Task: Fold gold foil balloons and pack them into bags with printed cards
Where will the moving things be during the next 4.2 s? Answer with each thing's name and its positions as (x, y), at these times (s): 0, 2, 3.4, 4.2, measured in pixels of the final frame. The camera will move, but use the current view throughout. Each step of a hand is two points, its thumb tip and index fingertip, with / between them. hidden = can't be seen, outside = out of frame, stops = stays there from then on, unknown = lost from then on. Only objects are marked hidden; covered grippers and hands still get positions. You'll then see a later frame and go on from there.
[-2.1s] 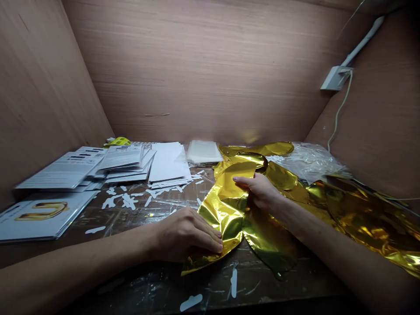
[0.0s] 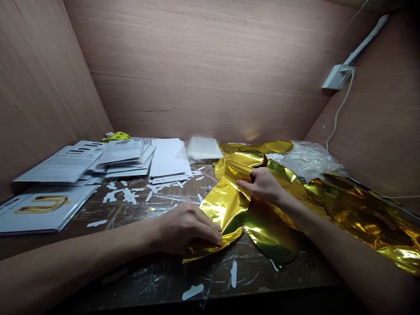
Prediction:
gold foil balloon: (223, 210) (214, 215) (225, 200) (217, 208)
left hand: (214, 247)/(226, 249) (206, 240)/(218, 235) (225, 196)/(215, 190) (213, 215)/(220, 219)
right hand: (238, 183)/(251, 187) (228, 196)/(217, 192) (227, 201)/(219, 182) (221, 206)/(215, 208)

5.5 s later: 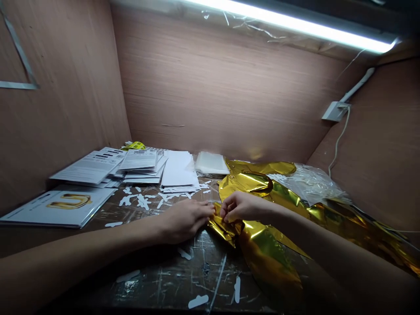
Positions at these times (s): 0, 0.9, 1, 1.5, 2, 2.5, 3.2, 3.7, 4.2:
gold foil balloon: (223, 224) (226, 198) (226, 199) (224, 202) (222, 206) (221, 207) (234, 198) (221, 233) (217, 231)
white printed folding card: (179, 168) (179, 168) (179, 165) (187, 166) (185, 166) (182, 167) (198, 191) (206, 199) (208, 194)
left hand: (209, 216)/(220, 214) (167, 180)/(166, 187) (168, 178)/(169, 184) (174, 173)/(182, 178) (176, 173)/(184, 177) (173, 178)/(182, 183) (196, 210)/(194, 217) (222, 254)/(219, 223) (212, 256)/(210, 206)
right hand: (227, 223)/(222, 220) (229, 200)/(227, 196) (230, 200)/(227, 195) (227, 202)/(225, 199) (226, 204)/(224, 201) (225, 204)/(223, 202) (238, 194)/(234, 190) (220, 231)/(214, 230) (219, 223)/(214, 224)

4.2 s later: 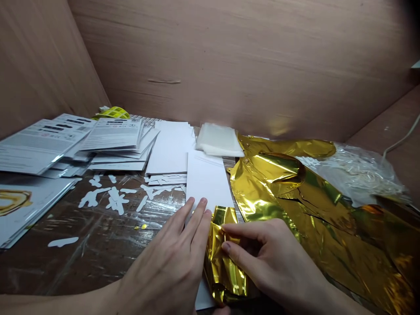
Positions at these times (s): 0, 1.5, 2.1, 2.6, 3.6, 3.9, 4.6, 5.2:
gold foil balloon: (224, 255) (212, 243) (207, 250) (208, 251) (210, 245) (207, 260) (205, 279) hidden
white printed folding card: (209, 203) (209, 203) (209, 203) (209, 203) (210, 208) (212, 216) (227, 229) (211, 297)
left hand: (215, 296)/(214, 215) (195, 264)/(218, 217) (198, 285)/(215, 212) (205, 295)/(220, 217) (205, 281)/(216, 229) (200, 295)/(218, 239) outside/(223, 257) outside/(219, 307)
right hand: (228, 244)/(219, 240) (223, 241)/(208, 228) (225, 254)/(202, 230) (226, 250)/(203, 231) (224, 193)/(222, 170) (231, 209)/(230, 202) (238, 219)/(242, 226) (243, 235)/(225, 240)

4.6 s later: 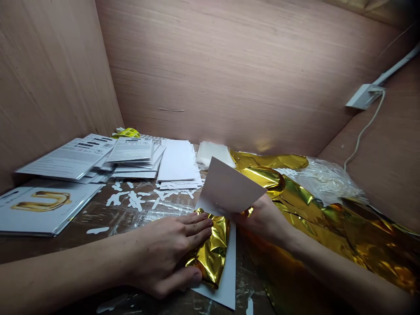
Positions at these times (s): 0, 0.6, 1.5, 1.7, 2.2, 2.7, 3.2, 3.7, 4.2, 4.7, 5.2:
white printed folding card: (224, 210) (215, 250) (200, 223) (196, 208) (201, 196) (205, 202) (207, 205) (208, 206) (207, 217) (212, 194) (211, 208)
left hand: (200, 276)/(222, 235) (196, 275)/(221, 267) (200, 198)/(206, 205) (192, 186)/(197, 188) (186, 179)/(177, 176) (189, 183)/(192, 179) (191, 188)/(193, 171) (190, 184)/(194, 184) (192, 194)/(195, 188) (190, 187)/(191, 177) (184, 199)/(190, 195)
right hand: (233, 212)/(236, 217) (237, 223)/(224, 228) (218, 208)/(214, 202) (214, 187)/(212, 185) (209, 207)/(208, 210) (214, 212)/(212, 214) (222, 216)/(211, 210) (220, 215)/(211, 210) (222, 214)/(218, 211) (222, 204)/(222, 208) (223, 216)/(220, 218)

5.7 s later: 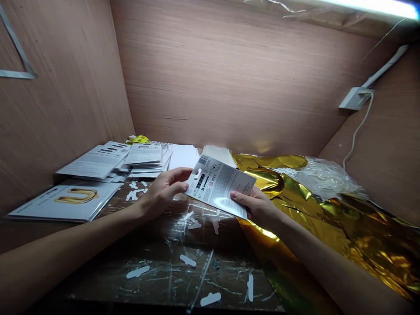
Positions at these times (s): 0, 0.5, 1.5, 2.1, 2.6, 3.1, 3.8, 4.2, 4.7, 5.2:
white printed folding card: (220, 186) (225, 178) (227, 178) (228, 178) (226, 180) (227, 178) (219, 185) (233, 177) (250, 165) (239, 170)
clear plastic bag: hidden hidden hidden hidden hidden hidden hidden hidden (218, 154) (217, 141)
left hand: (190, 184)/(198, 173) (195, 187)/(195, 182) (196, 195)/(198, 169) (200, 207)/(203, 169) (200, 208)/(204, 170) (200, 211)/(206, 175) (197, 182)/(193, 170) (194, 175)/(195, 171) (215, 156)/(205, 156) unknown
right hand: (231, 194)/(232, 198) (232, 189)/(232, 195) (232, 192)/(227, 195) (232, 192)/(228, 196) (232, 192)/(227, 197) (232, 190)/(229, 194) (227, 197)/(225, 203) (235, 186)/(235, 188) (250, 175)/(248, 176) (243, 180)/(239, 182)

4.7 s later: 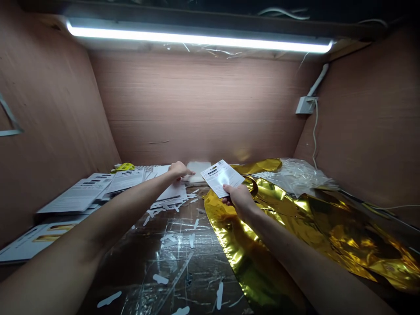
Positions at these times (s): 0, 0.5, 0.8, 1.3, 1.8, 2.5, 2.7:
white printed folding card: (222, 178) (212, 184) (205, 192) (207, 195) (196, 204) (193, 210) hidden
clear plastic bag: (198, 171) (195, 159) (193, 152) (185, 162) (168, 164) (170, 176) (163, 166)
right hand: (224, 186)/(222, 188) (217, 193)/(214, 195) (211, 200)/(209, 202) (212, 202)/(209, 203) (205, 210)/(203, 211) (202, 216)/(202, 215) unknown

